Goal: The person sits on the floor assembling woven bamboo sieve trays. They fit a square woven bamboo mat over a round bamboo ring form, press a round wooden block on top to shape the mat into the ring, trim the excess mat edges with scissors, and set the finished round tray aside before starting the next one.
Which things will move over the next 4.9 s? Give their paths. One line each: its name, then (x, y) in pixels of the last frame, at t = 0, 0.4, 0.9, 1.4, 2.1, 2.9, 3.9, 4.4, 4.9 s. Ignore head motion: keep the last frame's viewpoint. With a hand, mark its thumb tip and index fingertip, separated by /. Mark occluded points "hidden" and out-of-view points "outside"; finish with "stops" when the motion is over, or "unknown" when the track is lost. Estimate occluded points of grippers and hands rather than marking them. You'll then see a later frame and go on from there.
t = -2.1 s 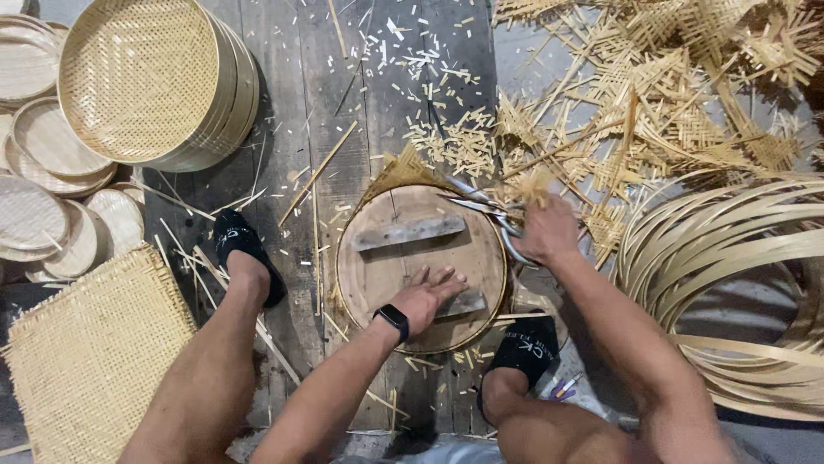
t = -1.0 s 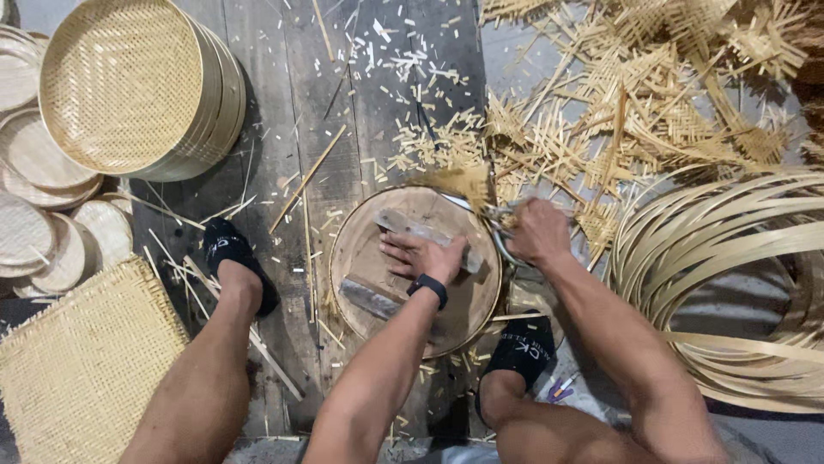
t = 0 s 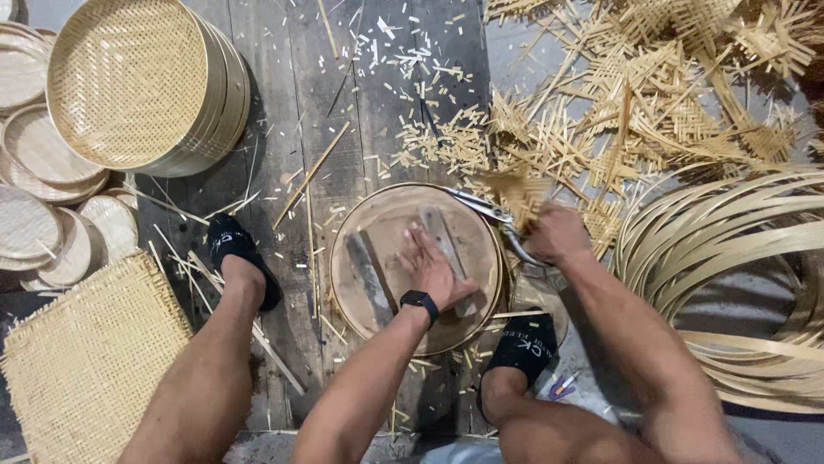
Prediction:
metal scissors: (500, 218) (491, 212) (490, 209) (676, 74) (637, 125) (549, 194) stops
round wooden block with two handles: (417, 268) (416, 268) (415, 268) (417, 273) (417, 273) (417, 273) (416, 272) (412, 267) (419, 237)
round woven bamboo tray: (417, 271) (416, 270) (415, 271) (415, 273) (415, 273) (412, 285) (412, 277) (415, 270) (427, 237)
woven bamboo offcut: (518, 192) (459, 202) (458, 235) (646, 20) hidden hidden hidden hidden hidden
left hand: (479, 284)/(414, 227) (479, 296)/(423, 229) (467, 313)/(434, 243) (464, 314)/(430, 236) (464, 313)/(431, 236) (457, 205)/(447, 201) (381, 202)/(367, 206) (359, 224)/(347, 224) (348, 252)/(345, 252)
right hand: (529, 238)/(542, 225) (518, 229)/(525, 210) (507, 232)/(529, 216) (643, 104)/(659, 119) (622, 149)/(637, 159) (520, 247)/(519, 245) (494, 290)/(504, 286) (498, 289)/(504, 284) (513, 248)/(514, 242)

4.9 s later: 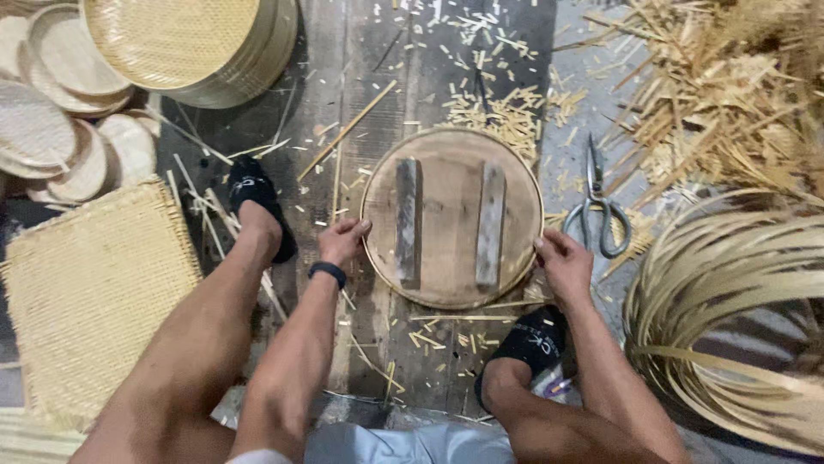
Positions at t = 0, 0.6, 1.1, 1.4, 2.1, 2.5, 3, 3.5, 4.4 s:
round wooden block with two handles: (451, 219) (454, 214) (471, 200) (492, 166) (523, 260) (548, 270) hidden hidden (445, 200)
round woven bamboo tray: (451, 219) (453, 213) (455, 204) (463, 154) (359, 128) (414, 175) (439, 197) (455, 197) outside
left hand: (367, 221)/(363, 220) (405, 291)/(397, 289) (393, 234)/(381, 231) (423, 225)/(401, 179) (230, 91)/(248, 116) (289, 126)/(308, 141) (345, 131)/(349, 138) (548, 271)/(534, 224) (304, 114)/(314, 108)
right hand: (537, 245)/(538, 239) (523, 268)/(527, 268) (424, 208)/(452, 172) (477, 193)/(488, 185) (567, 252)/(537, 235) (638, 294)/(606, 271) (503, 284)/(492, 287) (518, 306)/(521, 303) (528, 294)/(530, 295)

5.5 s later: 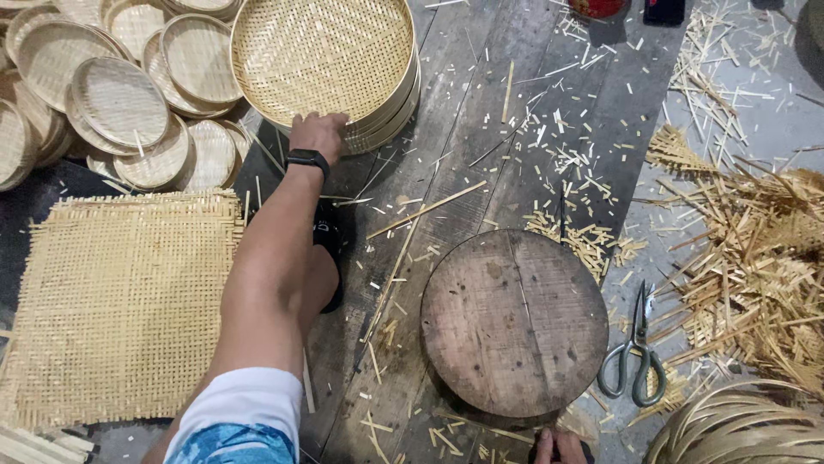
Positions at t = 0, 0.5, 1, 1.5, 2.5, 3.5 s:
round woven bamboo tray: (323, 49) (322, 77) stops
square woven bamboo mat: (126, 307) (126, 307) (100, 306) (512, 219) (504, 314) (494, 315)
left hand: (333, 131)/(345, 125) (261, 310)/(192, 278) (83, 317)/(80, 312) (413, 379)/(446, 350) (414, 287)/(402, 278) (406, 293)/(399, 278)
right hand: (547, 424)/(547, 425) (543, 412)/(546, 416) (544, 403)/(548, 404) (626, 392)/(592, 371) (492, 364)/(510, 329) (495, 377)/(516, 340)

